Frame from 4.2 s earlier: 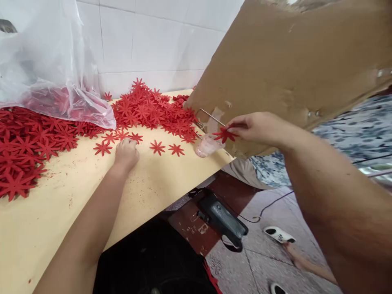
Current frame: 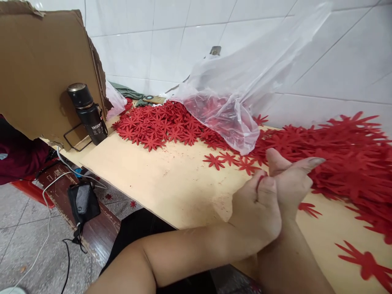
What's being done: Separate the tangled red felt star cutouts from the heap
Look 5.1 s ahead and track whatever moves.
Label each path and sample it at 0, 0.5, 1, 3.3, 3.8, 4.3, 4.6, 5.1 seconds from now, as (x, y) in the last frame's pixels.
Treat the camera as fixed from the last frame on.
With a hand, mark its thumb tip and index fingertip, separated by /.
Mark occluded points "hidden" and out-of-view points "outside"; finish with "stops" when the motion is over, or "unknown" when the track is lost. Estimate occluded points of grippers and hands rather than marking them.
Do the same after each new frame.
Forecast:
stack of red felt stars: hidden (254, 180) (257, 174) (245, 168) (250, 164) (254, 160) (234, 162) (249, 178)

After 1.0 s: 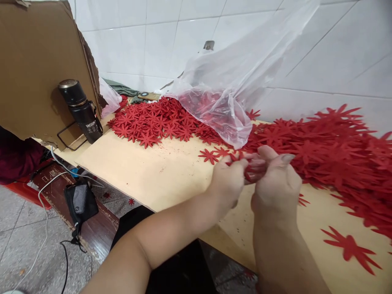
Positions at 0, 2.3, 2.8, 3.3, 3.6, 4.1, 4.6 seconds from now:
stack of red felt stars: (250, 167) (239, 162) (243, 158) (247, 155) (228, 157) (243, 172) (236, 171)
left hand: (248, 162)/(253, 160) (234, 142)/(263, 144) (235, 139)/(263, 142) (251, 142)/(264, 149) (226, 144)/(237, 151) (241, 168)/(244, 163) (237, 165)/(238, 164)
right hand: (295, 150)/(260, 149) (264, 160)/(248, 136) (262, 160)/(236, 140) (273, 132)/(239, 137) (246, 145)/(237, 150) outside outside

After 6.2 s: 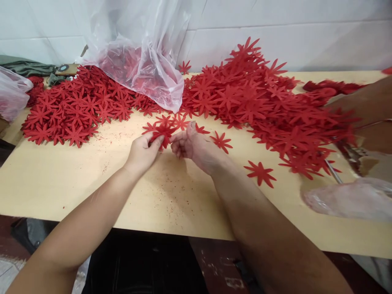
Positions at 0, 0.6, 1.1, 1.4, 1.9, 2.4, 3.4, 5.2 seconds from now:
stack of red felt stars: (163, 134) (168, 138) (167, 140) (165, 141) (166, 141) (163, 149) (166, 148) (168, 148)
left hand: (163, 138)/(168, 137) (166, 139)/(170, 140) (165, 139)/(169, 140) (165, 139)/(168, 139) (165, 139)/(169, 139) (173, 142)/(170, 135) (169, 141)/(172, 140) (170, 143)/(171, 147)
right hand: (183, 122)/(173, 141) (172, 135)/(175, 127) (172, 137)/(168, 138) (171, 140)/(166, 139) (173, 138)/(170, 142) (172, 141)/(171, 147) (187, 124)/(186, 131) (210, 119)/(222, 105)

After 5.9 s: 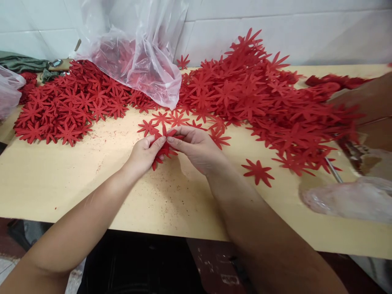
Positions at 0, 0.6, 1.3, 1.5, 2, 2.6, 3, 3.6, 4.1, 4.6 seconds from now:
stack of red felt stars: (163, 145) (159, 148) (157, 142) (155, 141) (152, 138) (153, 138) (155, 139) (152, 138) (159, 143) (159, 150)
red felt star cutout: hidden hidden hidden (171, 135) (179, 136) (191, 131) (189, 131) (181, 137) hidden hidden
left hand: (167, 135)/(164, 148) (165, 141)/(165, 142) (166, 137)/(164, 136) (159, 133)/(159, 135) (157, 133)/(156, 136) (158, 134)/(157, 136) (163, 137)/(161, 137) (157, 132)/(155, 136) (165, 141)/(165, 140) (171, 145)/(170, 143)
right hand: (164, 140)/(167, 140) (177, 122)/(182, 130) (165, 134)/(165, 137) (164, 136)/(166, 134) (172, 130)/(179, 133) (187, 115)/(194, 135) (184, 120)/(190, 134) (181, 125)/(186, 138) (181, 123)/(181, 121) (175, 127)/(181, 135)

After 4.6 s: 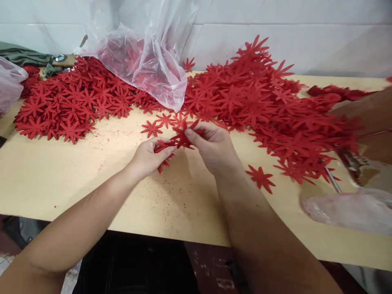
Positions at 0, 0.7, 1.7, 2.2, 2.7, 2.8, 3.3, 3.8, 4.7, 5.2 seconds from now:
stack of red felt stars: (163, 151) (162, 150) (162, 141) (162, 142) (161, 141) (162, 141) (163, 141) (162, 141) (167, 143) (173, 148)
red felt star cutout: (200, 131) (200, 131) (200, 131) (200, 133) (216, 128) (215, 127) (213, 128) (218, 129) hidden hidden
left hand: (175, 147)/(174, 145) (179, 145)/(177, 142) (167, 138)/(161, 139) (166, 138)/(161, 143) (165, 138)/(161, 142) (165, 138)/(161, 142) (165, 138)/(162, 142) (166, 138)/(162, 142) (173, 142)/(170, 142) (176, 149)/(177, 147)
right hand: (181, 129)/(186, 137) (177, 134)/(185, 136) (226, 121)/(239, 113) (202, 135)/(200, 134) (222, 121)/(221, 127) (226, 114)/(227, 128) (216, 125)/(220, 122) (229, 120)/(230, 128) (192, 134)/(197, 133) (184, 139)/(188, 140)

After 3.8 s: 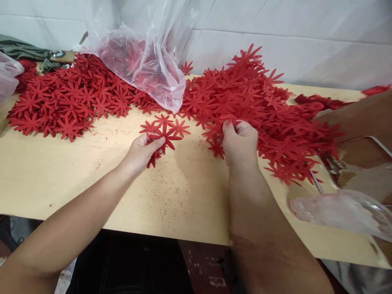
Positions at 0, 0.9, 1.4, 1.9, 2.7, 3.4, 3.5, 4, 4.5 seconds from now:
stack of red felt stars: (160, 140) (166, 143) (171, 148) (168, 146) (164, 146) (162, 144) (162, 144) (163, 146) (165, 150)
left hand: (164, 138)/(161, 142) (171, 142)/(169, 142) (174, 150)/(175, 147) (171, 147)/(171, 146) (166, 145)/(166, 144) (163, 141)/(163, 144) (163, 141)/(162, 144) (167, 140)/(164, 146) (171, 146)/(166, 152)
right hand: (224, 123)/(225, 130) (190, 134)/(194, 134) (183, 139)/(186, 140) unknown

